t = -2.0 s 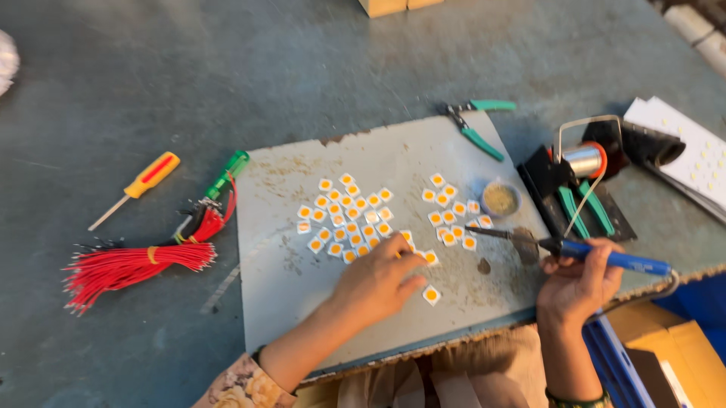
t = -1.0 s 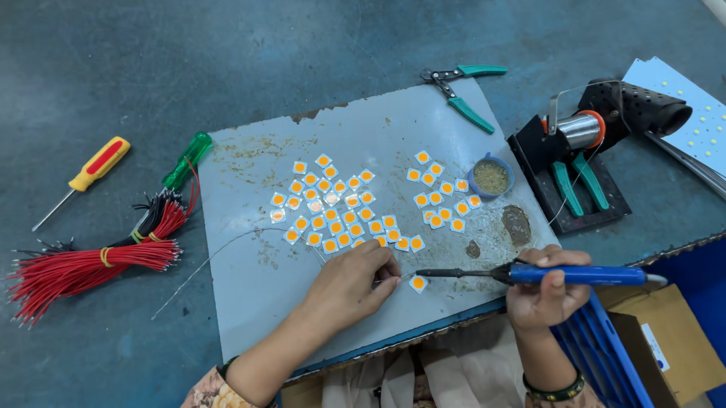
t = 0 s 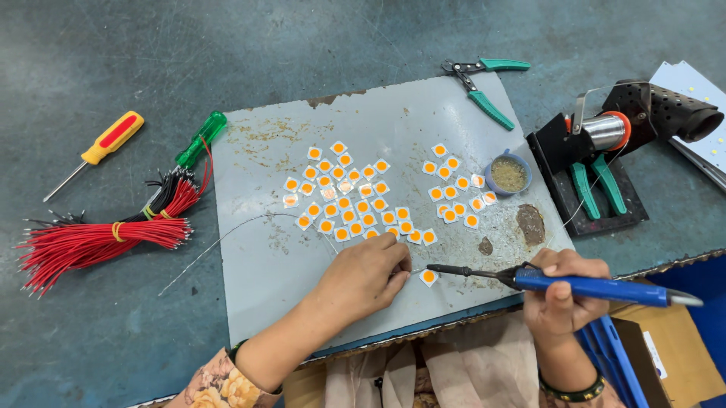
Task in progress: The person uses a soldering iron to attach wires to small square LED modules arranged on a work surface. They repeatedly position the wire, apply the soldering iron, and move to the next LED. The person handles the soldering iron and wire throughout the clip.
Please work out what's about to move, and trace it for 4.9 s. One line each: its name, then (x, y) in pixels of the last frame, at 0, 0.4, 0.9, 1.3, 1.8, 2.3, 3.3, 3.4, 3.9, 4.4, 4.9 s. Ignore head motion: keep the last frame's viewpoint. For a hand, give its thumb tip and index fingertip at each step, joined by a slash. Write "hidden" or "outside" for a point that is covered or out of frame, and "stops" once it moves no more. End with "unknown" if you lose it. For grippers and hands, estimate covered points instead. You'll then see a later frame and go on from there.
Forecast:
blue soldering iron: (561, 283) (544, 302) (566, 288) (563, 293) (557, 291) (549, 290) (565, 273) (564, 274) (573, 270) (589, 307) (571, 308)
right hand: (559, 289)/(559, 272) (528, 304)/(538, 281) (557, 292)/(565, 269) (551, 295)/(558, 274) (543, 293)/(551, 273) (523, 284)/(532, 271) (563, 270)/(567, 262) (561, 269)/(567, 261) (576, 265)/(575, 256) (599, 303)/(589, 293) (577, 308)/(574, 293)

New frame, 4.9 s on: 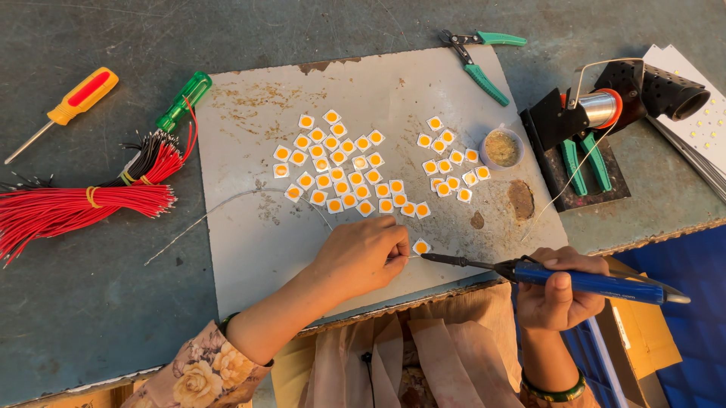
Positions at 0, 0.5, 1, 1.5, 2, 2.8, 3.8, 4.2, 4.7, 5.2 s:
blue soldering iron: (556, 278) (546, 286) (585, 278) (599, 236) (582, 224) (577, 219) (556, 223) (545, 224) (544, 227) (541, 233)
length of solder wire: (259, 190) (259, 189) (256, 189) (253, 194) (253, 202) (254, 215) (261, 211) stops
square LED module: (421, 247) (421, 247) (421, 247) (419, 247) (451, 200) stops
square LED module: (422, 210) (422, 210) (422, 210) (422, 210) (422, 214) (423, 220) (422, 241) stops
left hand: (401, 260)/(396, 256) (401, 258)/(397, 253) (402, 258)/(396, 253) (406, 253)/(399, 240) (434, 189)/(426, 176) (410, 227)/(403, 209) (399, 246)/(391, 243) stops
right hand: (563, 277)/(559, 264) (535, 287)/(544, 272) (597, 275)/(592, 266) (623, 239)/(603, 231) (613, 232)/(588, 221) (604, 220)/(580, 217) (564, 223)/(553, 211) (547, 228)/(542, 212) (543, 233)/(539, 214) (537, 239)/(535, 219)

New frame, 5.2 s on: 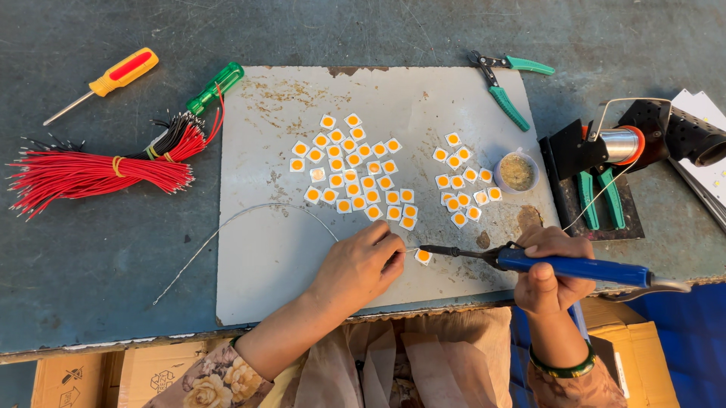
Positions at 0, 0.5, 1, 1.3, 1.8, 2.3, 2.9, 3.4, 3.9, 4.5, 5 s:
blue soldering iron: (544, 264) (539, 242) (571, 260) (564, 277) (553, 284) (571, 276) (555, 280) (584, 287) (585, 245) stops
square LED module: (423, 256) (423, 256) (423, 256) (423, 256) (423, 256) (423, 256) (423, 256) (423, 256) (424, 252) (452, 206) (452, 206)
square LED module: (407, 222) (407, 222) (407, 222) (407, 222) (407, 222) (407, 222) (407, 222) (407, 222) (407, 222) (407, 222) (415, 236)
square LED module: (410, 211) (410, 211) (410, 211) (410, 211) (410, 211) (410, 211) (410, 211) (410, 211) (410, 211) (410, 211) (406, 242)
left hand: (402, 257)/(393, 254) (402, 256)/(393, 253) (405, 266)/(397, 263) (404, 268)/(395, 266) (405, 268)/(397, 265) (407, 267)/(402, 263) (409, 267)/(402, 264) (407, 265)/(400, 260) (412, 278)/(410, 272) (406, 193)/(402, 187) (398, 235)/(395, 225)
right hand: (540, 269)/(540, 249) (534, 248)/(534, 230) (583, 259)/(575, 247) (563, 279)/(560, 263) (549, 284)/(548, 266) (568, 276)/(570, 261) (549, 279)/(551, 263) (602, 288)/(597, 274) (623, 255)/(591, 249) stops

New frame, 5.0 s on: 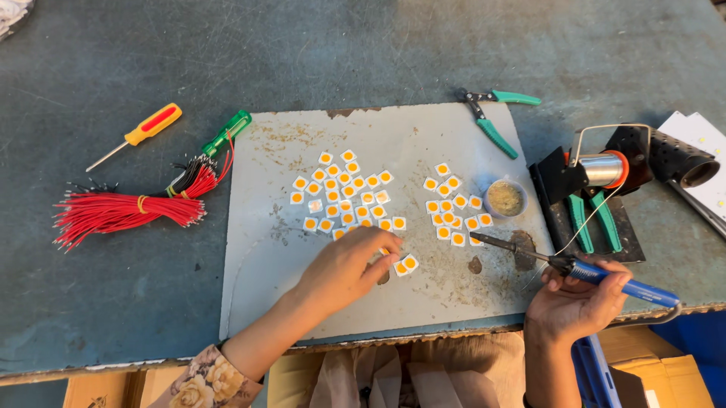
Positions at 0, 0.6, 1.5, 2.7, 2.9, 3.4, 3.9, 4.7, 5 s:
blue soldering iron: (592, 273) (584, 268) (585, 271) (579, 270) (578, 269) (575, 273) (575, 275) (563, 284) (536, 282)
length of solder wire: hidden (275, 243) (265, 245) (273, 234) (256, 233) (277, 236) (267, 231) stops
square LED module: (410, 263) (420, 258) (405, 284) (414, 280) (414, 281) (415, 277) (405, 282) stops
square LED module: (400, 269) (398, 276) (395, 288) (403, 284) (402, 284) (405, 279) (380, 293) stops
left hand: (394, 262)/(392, 253) (407, 279)/(407, 264) (389, 294)/(387, 288) (396, 294)/(395, 284) (381, 285)/(377, 279) (395, 302)/(399, 291) (371, 296)/(376, 287) (390, 274)/(386, 269) (393, 278)/(389, 270)
right hand: (629, 285)/(595, 277) (619, 278)/(587, 269) (621, 276)/(588, 272) (610, 276)/(581, 271) (612, 275)/(583, 272) (611, 278)/(579, 272) (614, 283)/(583, 273) (592, 287)/(570, 276) (542, 290)/(536, 270)

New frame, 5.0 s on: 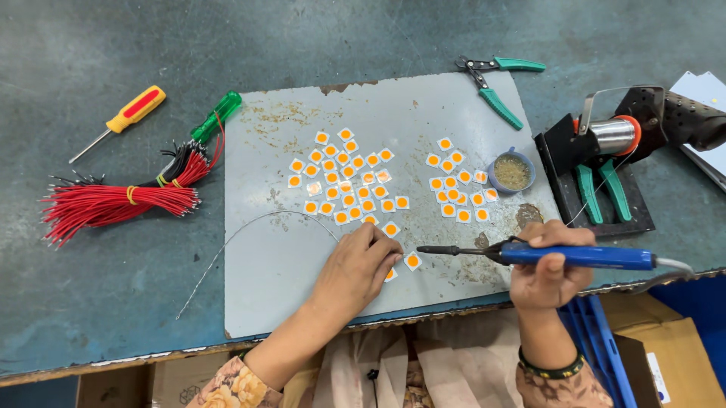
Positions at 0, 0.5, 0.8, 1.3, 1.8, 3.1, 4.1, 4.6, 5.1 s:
blue soldering iron: (547, 255) (540, 259) (539, 261) (515, 262) (538, 255) (576, 254) (540, 256) (548, 251) (546, 253)
right hand: (554, 263)/(546, 243) (543, 269)/(539, 246) (538, 273)/(536, 247) (505, 270)/(509, 245) (533, 263)/(533, 240) (595, 255)/(580, 246) (540, 260)/(540, 241) (550, 258)/(551, 235) (545, 260)/(547, 238)

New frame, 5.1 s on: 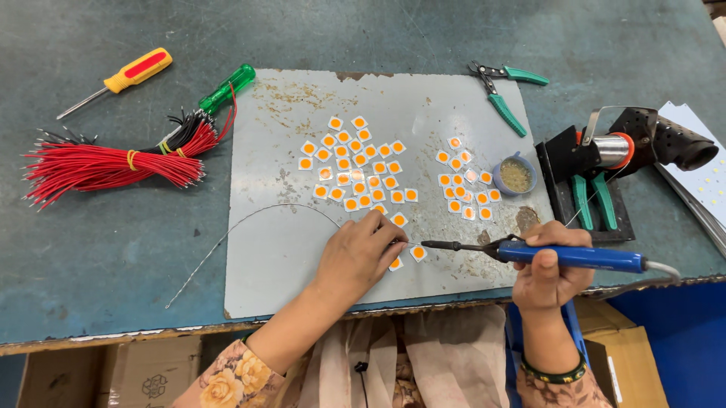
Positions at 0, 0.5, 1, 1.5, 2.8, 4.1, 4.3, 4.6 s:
blue soldering iron: (544, 254) (543, 255) (548, 255) (574, 278) (589, 282) (532, 285) (531, 286) (526, 298)
length of solder wire: (268, 206) (269, 206) (266, 205) (268, 221) (265, 222) (253, 225) stops
left hand: (402, 247)/(398, 241) (404, 246)/(400, 240) (400, 238)/(394, 235) (401, 267)/(401, 258) (398, 262)/(395, 254) (386, 262)/(381, 257) stops
right hand: (546, 260)/(544, 241) (543, 259)/(542, 240) (552, 261)/(549, 243) (586, 282)/(580, 262) (607, 282)/(598, 272) (539, 287)/(531, 268) (537, 290)/(532, 270) (526, 306)/(527, 283)

